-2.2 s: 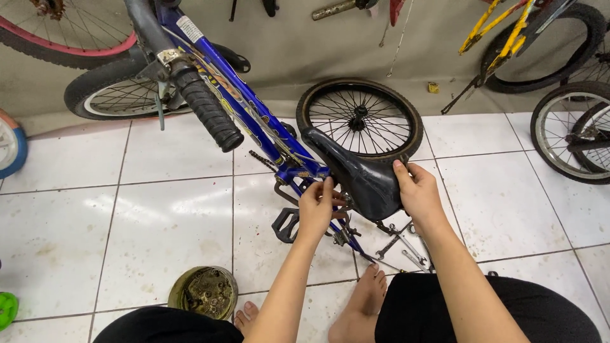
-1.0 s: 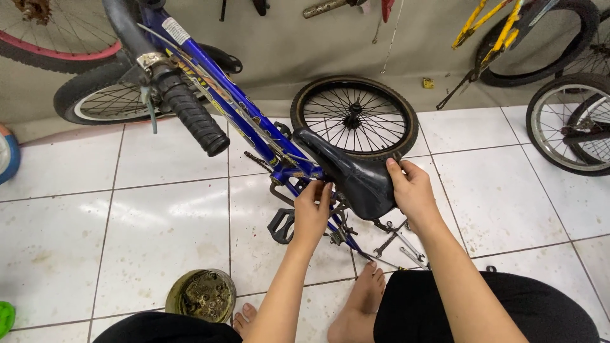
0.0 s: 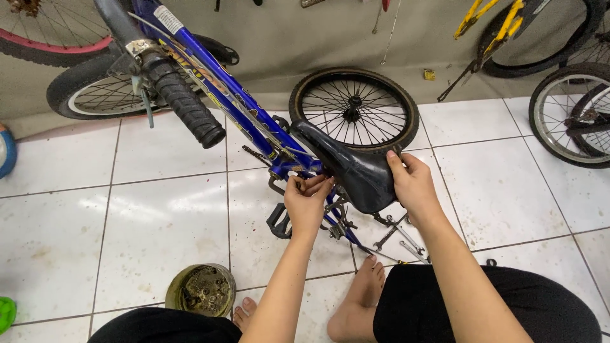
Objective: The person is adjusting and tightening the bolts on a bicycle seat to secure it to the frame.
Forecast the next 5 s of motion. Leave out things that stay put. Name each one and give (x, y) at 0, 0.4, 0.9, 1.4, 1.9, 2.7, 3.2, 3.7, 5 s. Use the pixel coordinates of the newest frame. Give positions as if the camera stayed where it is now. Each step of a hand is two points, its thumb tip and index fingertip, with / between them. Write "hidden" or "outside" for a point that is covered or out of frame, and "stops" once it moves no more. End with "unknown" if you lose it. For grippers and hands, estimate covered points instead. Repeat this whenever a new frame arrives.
blue bicycle with black saddle: (250, 124) (250, 122) (256, 120) (257, 116) (232, 123) (206, 155) (209, 159) (216, 160) (218, 161)
dark open-end wrench: (396, 151) (397, 151) (391, 147) (386, 147) (367, 188) (302, 270) (292, 229) (280, 247) (272, 235)
left hand: (331, 181)/(310, 189) (330, 179)/(311, 188) (301, 179)/(293, 182) (288, 155)/(279, 157) (266, 142)/(252, 147) (227, 183)/(210, 189) (209, 191)/(194, 194) (206, 193)/(193, 197) (201, 189)/(189, 198)
right hand: (392, 152)/(387, 161) (391, 151)/(387, 160) (392, 149)/(388, 143) (373, 148)/(377, 158) (353, 192)/(351, 201) (281, 273)/(289, 287) (281, 243)/(287, 255) (266, 256)/(285, 270) (257, 247)/(273, 260)

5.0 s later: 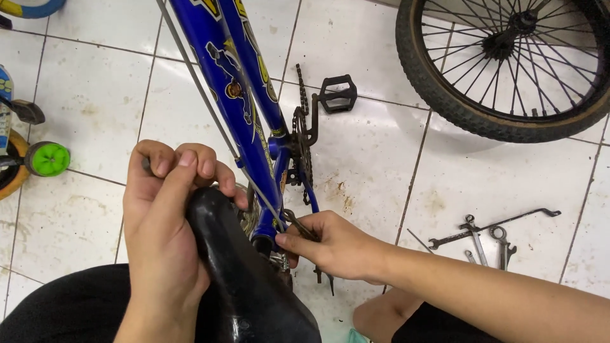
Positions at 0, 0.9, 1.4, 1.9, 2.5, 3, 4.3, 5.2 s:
blue bicycle with black saddle: (238, 110) (233, 109) (215, 96) stops
dark open-end wrench: (302, 228) (341, 206) (532, 273) outside (470, 327) (468, 323) (456, 337) (443, 341)
metal bolt: (282, 252) (314, 234) (360, 293) outside (374, 305) (375, 306) (362, 324) (353, 317)
small metal nut: (147, 164) (121, 176) (127, 283) (226, 325) (251, 290) (247, 308) (256, 322) (273, 315)
left hand: (197, 157)/(169, 172) (166, 169)/(145, 182) (264, 290)/(180, 302) (317, 338)/(256, 338) (331, 299)/(276, 311) (341, 315)/(275, 327) outside/(280, 340) (363, 341)/(300, 331)
right hand: (276, 237)/(291, 264) (325, 233)/(331, 233) (394, 300)/(384, 249) outside/(426, 325) (399, 314)/(402, 296) (394, 314)/(391, 288) (384, 341)/(380, 306) (389, 336)/(368, 338)

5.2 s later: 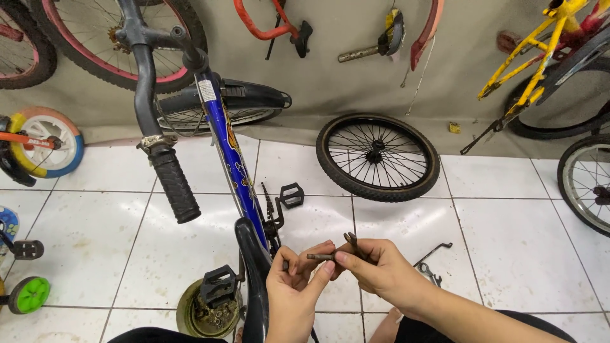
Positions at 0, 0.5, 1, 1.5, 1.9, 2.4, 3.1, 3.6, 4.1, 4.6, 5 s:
dark open-end wrench: (359, 251) (357, 254) (367, 246) (379, 247) (381, 246) (379, 250) (378, 252) (373, 240) (371, 247) (362, 242) (361, 240)
metal bolt: (322, 256) (324, 260) (330, 252) (337, 243) (338, 242) (337, 246) (338, 249) (335, 248) stops
small metal nut: (285, 265) (286, 262) (287, 260) (297, 247) (314, 244) (320, 246) stops
left hand: (328, 263)/(299, 272) (331, 265)/(299, 271) (285, 257)/(296, 269) (292, 243)/(311, 228) (311, 251)/(311, 232) (317, 253)/(320, 239) (322, 259)/(323, 245) (323, 260)/(321, 247) (323, 261)/(322, 249) (318, 260)/(323, 250) (322, 260)/(316, 237)
right hand: (337, 254)/(333, 271) (337, 259)/(335, 273) (344, 251)/(339, 258) (350, 252)/(347, 240) (349, 250)/(348, 239) (346, 255)/(346, 242) (348, 259)/(345, 244) (348, 247)/(343, 253) (348, 253)/(351, 271) (346, 246)/(348, 268) (345, 244)/(348, 265)

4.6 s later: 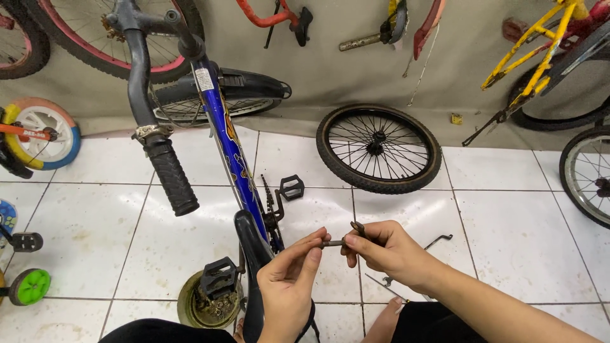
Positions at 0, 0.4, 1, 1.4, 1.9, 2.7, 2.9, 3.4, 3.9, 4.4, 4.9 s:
dark open-end wrench: (362, 233) (361, 232) (364, 234) (360, 230) (357, 219) (344, 216) (345, 217) (347, 221) stops
metal bolt: (334, 243) (332, 242) (332, 244) (329, 238) (323, 225) (313, 222) (314, 223) (316, 226) (315, 229) stops
small metal nut: (321, 244) (321, 243) (318, 245) (317, 239) (312, 226) (302, 223) (302, 224) (307, 226) (304, 229) stops
left hand: (318, 252)/(324, 242) (322, 252)/(316, 229) (321, 245)/(318, 241) (316, 239)/(321, 235) (312, 232)/(308, 217) (303, 224)/(307, 219) (305, 224)/(308, 210) (313, 232)/(314, 218) (301, 219)/(318, 233) (314, 239)/(315, 210) (308, 226)/(315, 238)
right hand: (346, 237)/(348, 259) (345, 236)/(348, 257) (346, 239)/(341, 253) (341, 232)/(343, 253) (336, 220)/(334, 239) (323, 222)/(325, 234) (325, 223)/(326, 233) (326, 225)/(332, 241) (327, 227)/(332, 241) (328, 228)/(331, 242) (328, 228)/(327, 238)

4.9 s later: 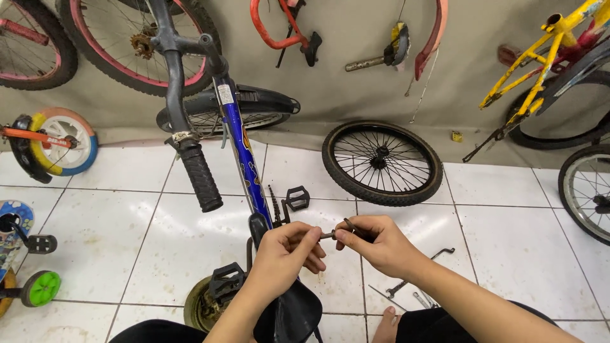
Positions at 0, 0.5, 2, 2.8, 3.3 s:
dark open-end wrench: (356, 229) (356, 229) (353, 230) (352, 230) (327, 244)
metal bolt: (326, 235) (326, 235) (325, 236) (326, 236) (260, 229)
left hand: (318, 230)/(325, 242) (330, 246)/(324, 219) (326, 242)/(325, 234) (323, 239)/(324, 226) (242, 201)/(264, 226)
right hand: (337, 233)/(336, 243) (338, 233)/(335, 240) (335, 234)/(336, 248) (333, 234)/(328, 236) (325, 249)/(325, 245)

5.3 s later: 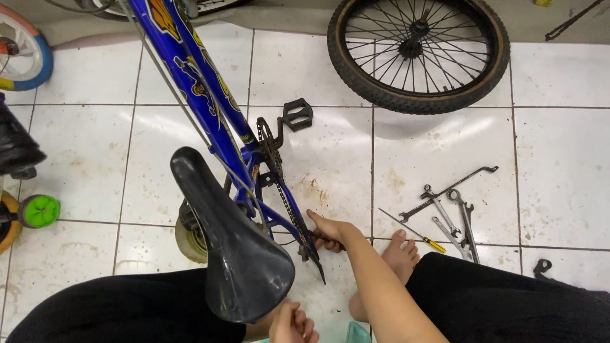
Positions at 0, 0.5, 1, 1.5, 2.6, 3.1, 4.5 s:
blue bicycle with black saddle: (214, 119) (222, 122) (222, 126) (221, 125) (230, 138) stops
dark open-end wrench: (329, 241) (327, 240) (333, 244) hidden (334, 246) (325, 236) (323, 223)
bicycle chain: (284, 198) (284, 198) (284, 198) (283, 200) (288, 204) (295, 211) (293, 209)
left hand: (298, 307)/(293, 315) (298, 276)/(296, 277) (306, 252)/(296, 246) (322, 275)/(323, 283) (323, 282)/(316, 283) (317, 279)/(311, 283) (316, 276)/(319, 279)
right hand: (304, 209)/(307, 242) (305, 213)/(310, 241) (309, 217)/(318, 244) (302, 211)/(310, 237) (309, 236)/(313, 245) (308, 241)/(314, 243) (308, 239)/(321, 237)

